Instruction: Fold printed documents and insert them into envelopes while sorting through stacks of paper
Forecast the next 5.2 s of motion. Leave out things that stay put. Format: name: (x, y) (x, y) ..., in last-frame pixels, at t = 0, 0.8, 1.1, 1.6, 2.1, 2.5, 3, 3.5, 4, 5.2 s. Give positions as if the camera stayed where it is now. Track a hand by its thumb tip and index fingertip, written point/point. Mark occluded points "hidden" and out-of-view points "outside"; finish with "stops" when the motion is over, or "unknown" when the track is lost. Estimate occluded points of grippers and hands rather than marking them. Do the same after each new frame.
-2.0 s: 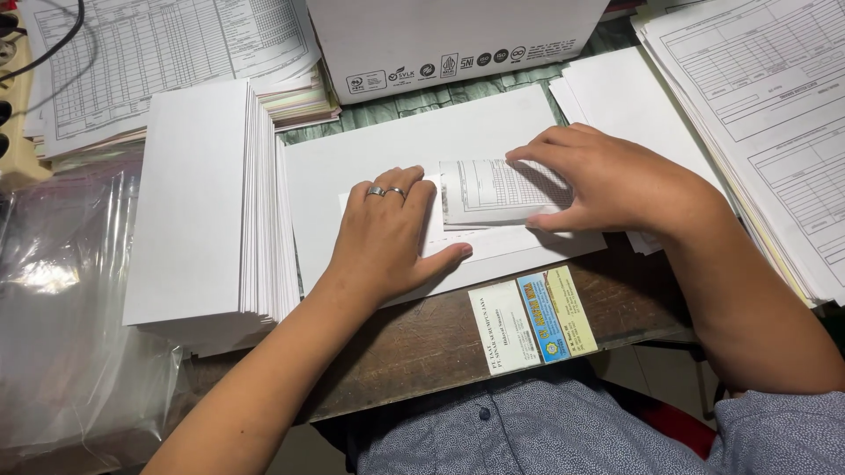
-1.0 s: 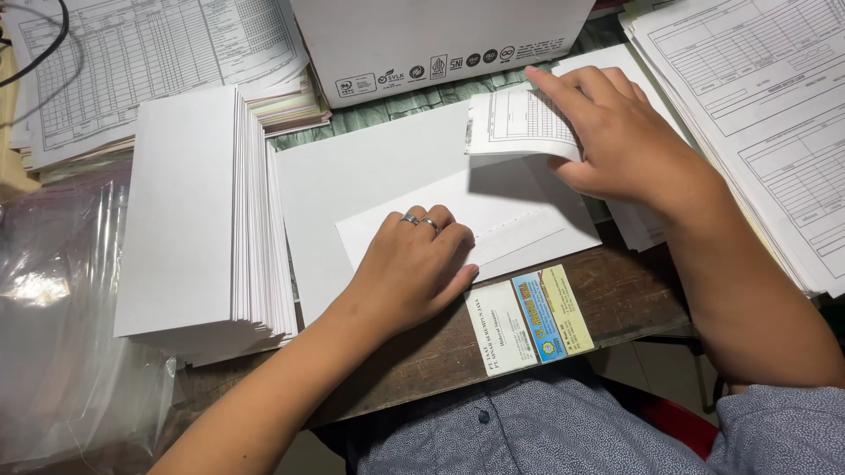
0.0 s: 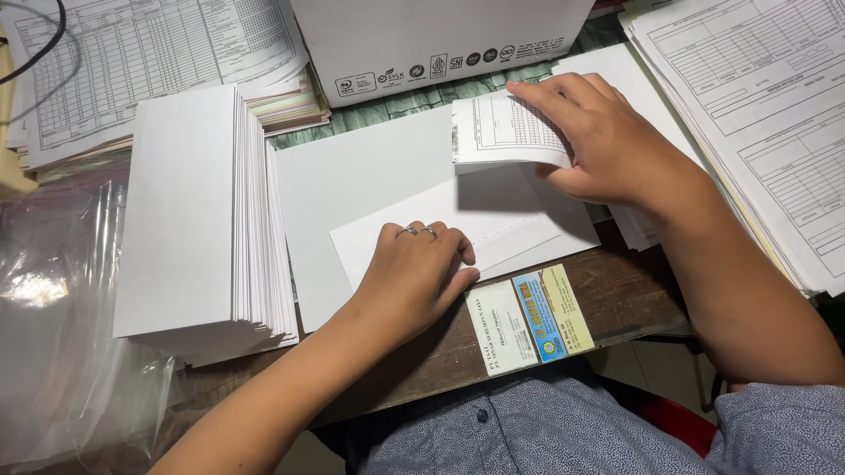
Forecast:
folded printed document: (519, 132) (520, 133) (519, 134) (531, 119) (607, 72) (615, 54) (468, 191) (475, 189) (492, 206) (451, 202)
white envelope: (449, 227) (452, 236) (452, 236) (454, 210) (463, 200) (436, 227) (402, 218) (403, 212) (403, 213) (388, 205)
left hand: (475, 271)/(461, 254) (460, 283)/(443, 257) (454, 281)/(444, 264) (431, 249)/(447, 262) (480, 279)/(492, 241) (471, 260)/(456, 199) (456, 266)/(455, 234) (434, 235)/(434, 212) (418, 220)/(419, 184) (404, 225)/(414, 200)
right hand: (546, 169)/(514, 90) (556, 173)/(516, 93) (551, 175)/(515, 92) (596, 149)/(527, 75) (631, 61)/(638, 117) (603, 65)/(584, 111) (486, 177)/(460, 129) (513, 199)/(456, 176) (504, 257)/(477, 211) (455, 227)/(446, 221)

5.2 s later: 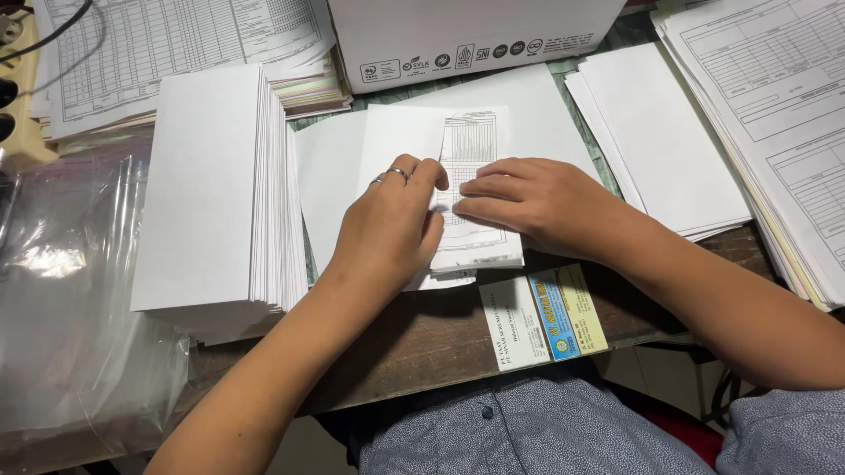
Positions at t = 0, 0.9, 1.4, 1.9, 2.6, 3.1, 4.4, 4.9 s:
folded printed document: (473, 191) (465, 191) (460, 195) (465, 186) (499, 160) (491, 156) (516, 176) hidden
white envelope: (409, 191) (400, 192) (403, 181) (405, 175) (444, 178) (442, 175) (473, 172) (475, 175)
left hand: (424, 212)/(436, 187) (412, 219)/(432, 176) (418, 217)/(418, 191) (419, 222)/(428, 202) (440, 219)/(445, 209) (434, 210)/(436, 213) (416, 221)/(420, 197) (413, 232)/(418, 194)
right hand: (475, 217)/(466, 211) (471, 258)/(441, 246) (480, 259)/(452, 207) (456, 246)/(428, 204) (451, 256)/(472, 247) (447, 281)/(454, 263) (437, 322)/(460, 243) (430, 296)/(475, 243)

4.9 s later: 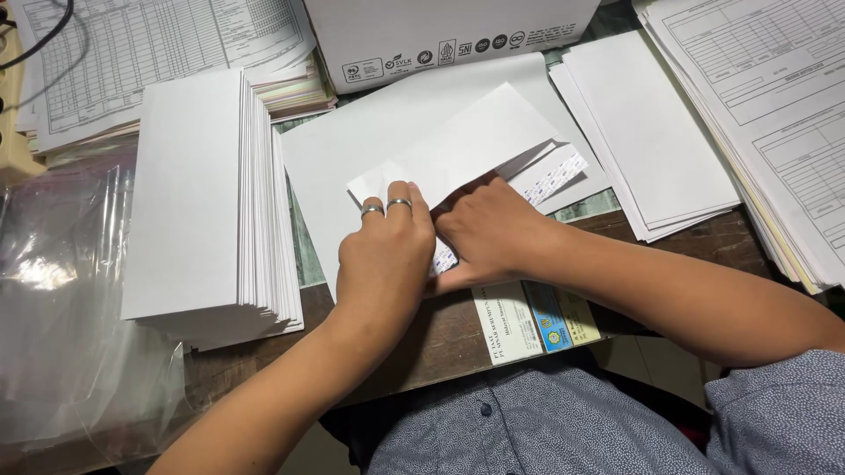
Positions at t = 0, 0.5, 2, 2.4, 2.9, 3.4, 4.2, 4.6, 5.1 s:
white envelope: (462, 169) (446, 162) (473, 157) (475, 157) (482, 160) (481, 173) (474, 164) (477, 190) (490, 210)
left hand: (402, 228)/(406, 190) (415, 240)/(436, 175) (414, 171)/(419, 158) (413, 167)/(417, 158) (419, 178)/(429, 169) (415, 167)/(425, 151) (430, 209)/(419, 168) (425, 237)/(422, 159) (439, 220)/(412, 191)
right hand: (421, 291)/(466, 237) (449, 275)/(464, 191) (428, 212)/(437, 199) (441, 223)/(436, 214) (425, 218)/(438, 221) (423, 232)/(449, 246) (467, 235)/(474, 215) (503, 155)/(500, 91) (511, 149)/(527, 138)

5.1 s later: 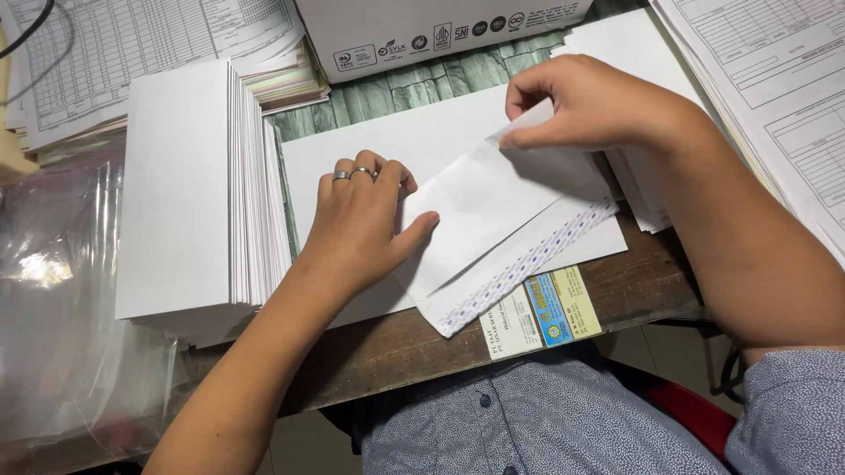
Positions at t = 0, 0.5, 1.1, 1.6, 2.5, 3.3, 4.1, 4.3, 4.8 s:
white envelope: (486, 208) (468, 106) (442, 138) (504, 226) (322, 175) (183, 200) (202, 197) stops
clear plastic bag: (63, 297) (63, 297) (63, 297) (63, 297) (63, 297) (63, 297) (1, 330) (4, 321) outside
left hand: (434, 219)/(406, 189) (409, 166)/(384, 131) (437, 178)/(431, 144) (417, 159)/(425, 154) (128, 89)/(175, 54) (123, 173)/(112, 155) (153, 188)/(157, 164) (170, 170)/(169, 152) (159, 190)/(183, 197)
right hand: (508, 145)/(524, 133) (520, 25)/outside (484, 69)/(458, 52) (461, 182)/(468, 193) (352, 150)/(377, 154) (215, 177)/(204, 131) outside outside outside

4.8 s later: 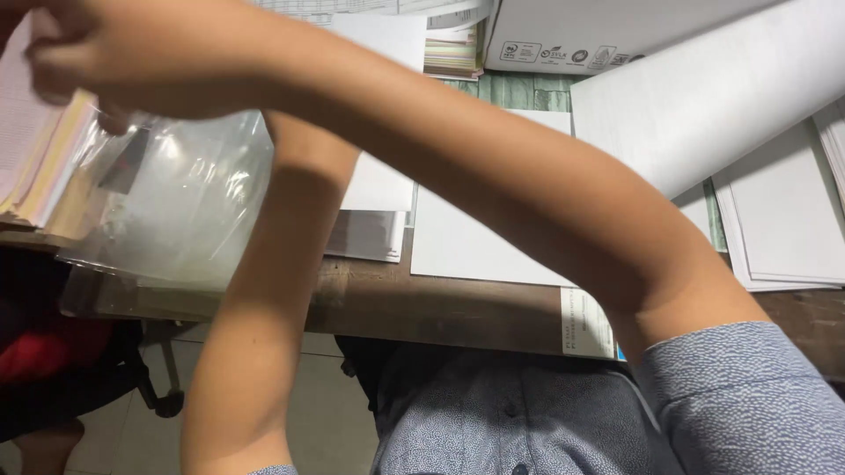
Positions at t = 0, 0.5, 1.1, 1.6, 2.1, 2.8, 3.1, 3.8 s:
clear plastic bag: (172, 198) (215, 166) (215, 155) (288, 139) stops
printed form sheet: (693, 99) (693, 99) (693, 99) (778, 129) outside outside outside outside
left hand: (328, 105)/(340, 118) (186, 86)/(158, 53) (226, 168)/(219, 129) (243, 164)/(258, 135) (629, 237)/(643, 139) outside outside outside
right hand: (63, 85)/(41, 82) (232, 55)/(216, 43) (524, 97)/(530, 61) (655, 129)/(674, 58) (747, 116)/(773, 34) outside outside outside

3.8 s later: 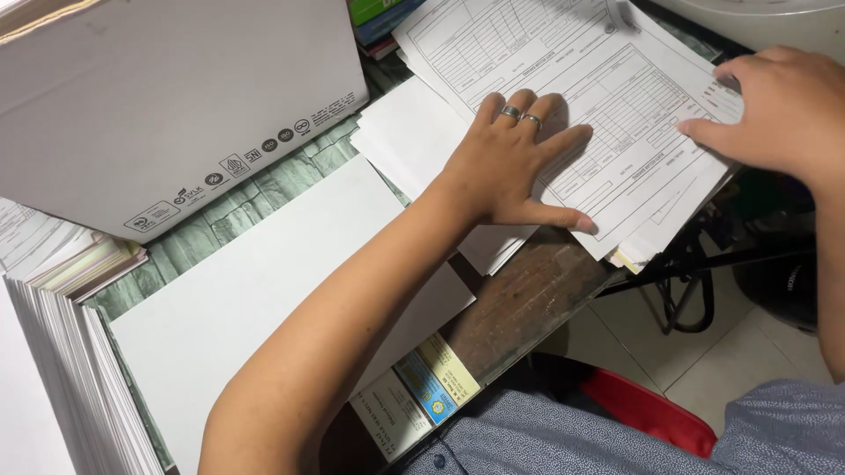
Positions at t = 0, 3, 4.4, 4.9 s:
printed form sheet: (574, 106) (596, 70) stops
left hand: (586, 234)/(587, 124) (502, 143)/(503, 97) stops

